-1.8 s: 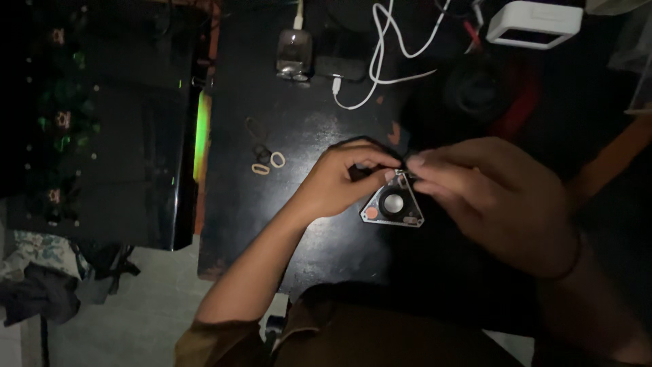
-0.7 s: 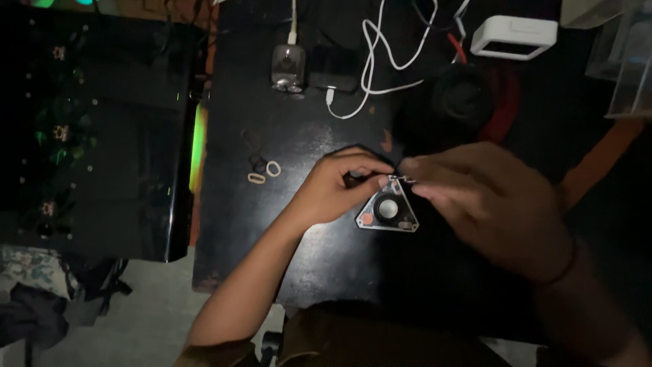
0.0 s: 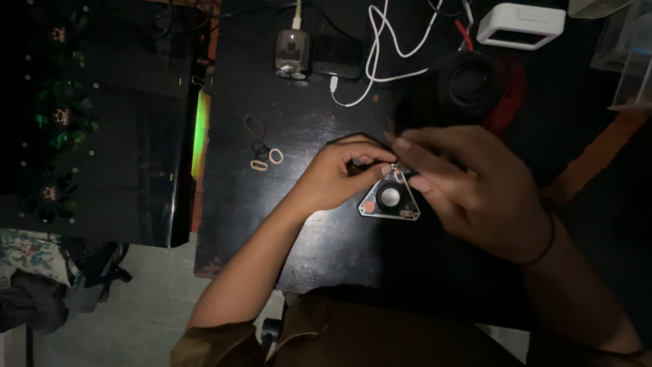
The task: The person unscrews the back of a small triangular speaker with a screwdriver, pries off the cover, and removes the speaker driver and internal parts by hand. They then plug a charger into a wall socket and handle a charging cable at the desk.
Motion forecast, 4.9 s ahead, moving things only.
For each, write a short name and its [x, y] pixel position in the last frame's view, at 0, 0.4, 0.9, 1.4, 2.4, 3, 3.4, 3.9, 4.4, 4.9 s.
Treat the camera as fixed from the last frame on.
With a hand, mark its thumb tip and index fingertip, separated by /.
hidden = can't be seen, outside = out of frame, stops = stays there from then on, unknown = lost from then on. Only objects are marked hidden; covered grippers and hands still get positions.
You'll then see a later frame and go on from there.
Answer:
black-handled screwdriver: [409, 170] [409, 175] [406, 174] [406, 177] [409, 173] [405, 187] [410, 186] [407, 183] stops
right hand: [411, 185]/[407, 159] [404, 187]/[399, 158] [411, 184]/[402, 159] [410, 190]/[402, 159] [414, 183]/[408, 163] [406, 202]/[400, 171] [417, 197]/[410, 179] [423, 195]/[413, 176] [417, 194]/[413, 171] [420, 193]/[409, 179]

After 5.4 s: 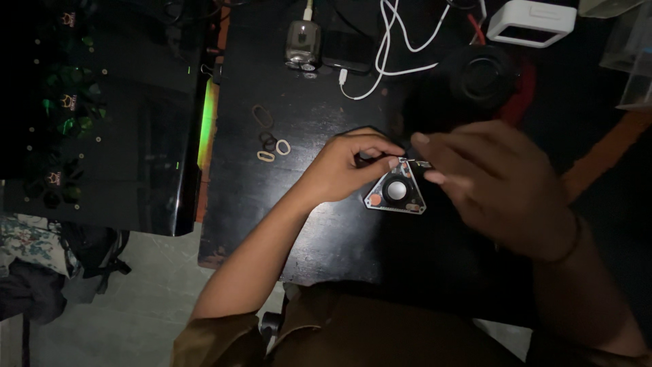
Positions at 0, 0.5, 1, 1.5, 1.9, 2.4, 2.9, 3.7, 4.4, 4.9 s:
black-handled screwdriver: [425, 164] [425, 164] [426, 166] [430, 159] [425, 163] [425, 161] [530, 184] outside outside outside
left hand: [394, 164]/[400, 153] [395, 165]/[401, 154] [395, 164]/[401, 153] [395, 165]/[401, 156] [396, 165]/[402, 154] [395, 164]/[401, 154] [413, 175]/[417, 162] outside outside outside
right hand: [429, 177]/[429, 151] [431, 177]/[423, 150] [428, 175]/[423, 146] [431, 170]/[429, 151] [436, 168]/[434, 161] [434, 170]/[426, 150] [537, 191]/[565, 164] outside outside outside

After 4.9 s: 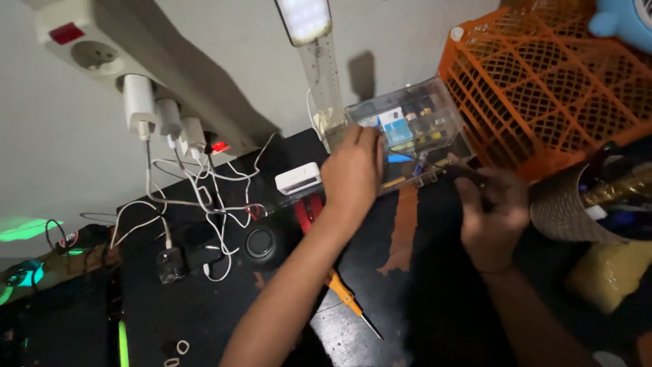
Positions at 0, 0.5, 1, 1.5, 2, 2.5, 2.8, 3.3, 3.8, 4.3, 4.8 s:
black-handled screwdriver: [461, 172] [468, 249] outside outside outside outside outside outside outside outside outside
left hand: [381, 142]/[377, 140] [361, 288]/[358, 277] outside outside outside outside outside outside outside outside outside
right hand: [462, 185]/[480, 173] [477, 254]/[493, 243] outside outside outside outside outside outside outside outside outside

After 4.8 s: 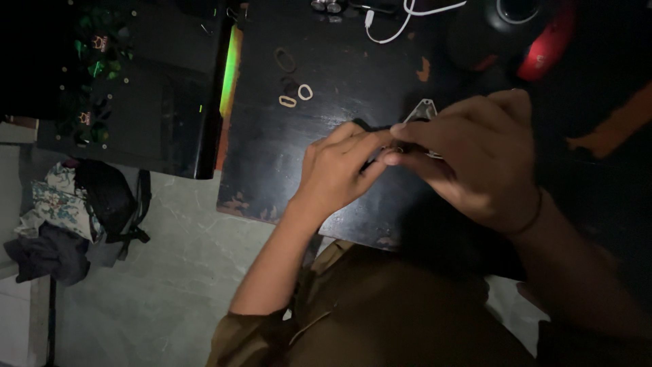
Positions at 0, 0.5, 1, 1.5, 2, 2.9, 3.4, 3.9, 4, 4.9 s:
triangular transparent speaker: [421, 124] [419, 123] [414, 125] [412, 120] [412, 119] [414, 121] [411, 124] stops
black-handled screwdriver: [410, 148] [403, 136] [402, 135] [395, 123] [389, 121] [396, 121] [390, 119] [393, 110] [394, 109] [388, 113]
left hand: [391, 158]/[391, 139] [382, 145]/[384, 131] [388, 151]/[382, 121] [384, 144]/[378, 117] [384, 144]/[378, 118] [384, 144]/[375, 121] [384, 145]/[377, 119] stops
right hand: [389, 161]/[400, 129] [386, 150]/[399, 121] [395, 151]/[399, 120] [392, 135]/[385, 107] [397, 135]/[384, 112] [383, 143]/[366, 106] [384, 139]/[372, 100] [386, 129]/[374, 82] [393, 125]/[380, 79] [381, 125]/[371, 90]

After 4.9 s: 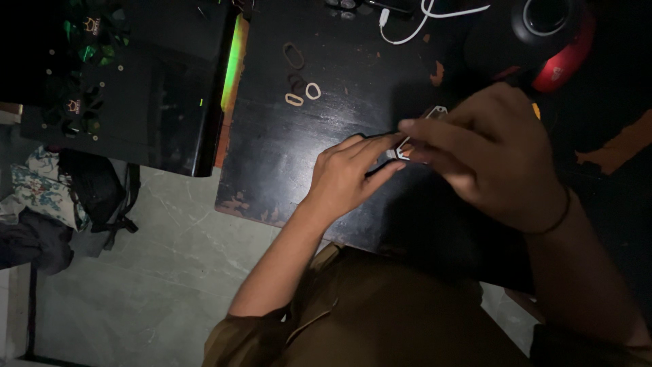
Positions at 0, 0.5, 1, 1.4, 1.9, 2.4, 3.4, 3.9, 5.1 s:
triangular transparent speaker: [420, 140] [420, 141] [422, 138] [410, 150] [409, 149] [417, 145] [428, 126] [429, 123] hidden
black-handled screwdriver: [419, 146] [419, 143] [424, 147] [421, 155] [420, 151] [422, 153] [418, 153] hidden outside
left hand: [402, 164]/[397, 136] [401, 164]/[396, 136] [402, 166]/[397, 139] [405, 167]/[400, 139] [405, 168]/[399, 139] [404, 166]/[398, 139] [406, 164]/[399, 138] [405, 167]/[402, 138] [639, 134]/outside
right hand: [409, 156]/[403, 123] [411, 157]/[404, 122] [409, 160]/[412, 129] [423, 165]/[410, 128] [421, 169]/[414, 132] [408, 163]/[406, 124] [411, 161]/[407, 132] [417, 169]/[406, 144] outside

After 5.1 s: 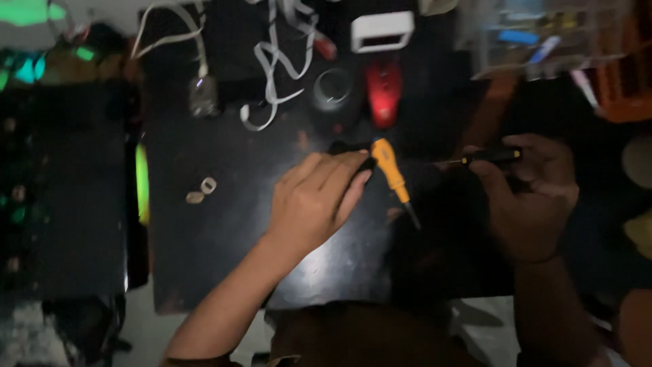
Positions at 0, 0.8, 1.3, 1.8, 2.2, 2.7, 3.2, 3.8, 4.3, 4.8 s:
black-handled screwdriver: [487, 156] outside outside outside [544, 158] [383, 227] [315, 234] [327, 238] [312, 238] [316, 225]
tiny silver screw: hidden hidden hidden hidden hidden [291, 237] [253, 240] [258, 240] hidden hidden
left hand: [366, 176]/[364, 156] outside outside [542, 5]/outside [407, 150]/[401, 143] [284, 242]/[280, 237] [251, 248]/[245, 242] [258, 247]/[253, 242] [295, 235]/[291, 231] [303, 221]/[295, 220]
right hand: [476, 162]/[504, 145] [640, 34]/outside [651, 29]/outside outside [539, 161]/[584, 147] [382, 231]/[408, 215] [314, 236]/[330, 217] [325, 237]/[328, 214] [304, 254]/[317, 225] [311, 239]/[312, 211]

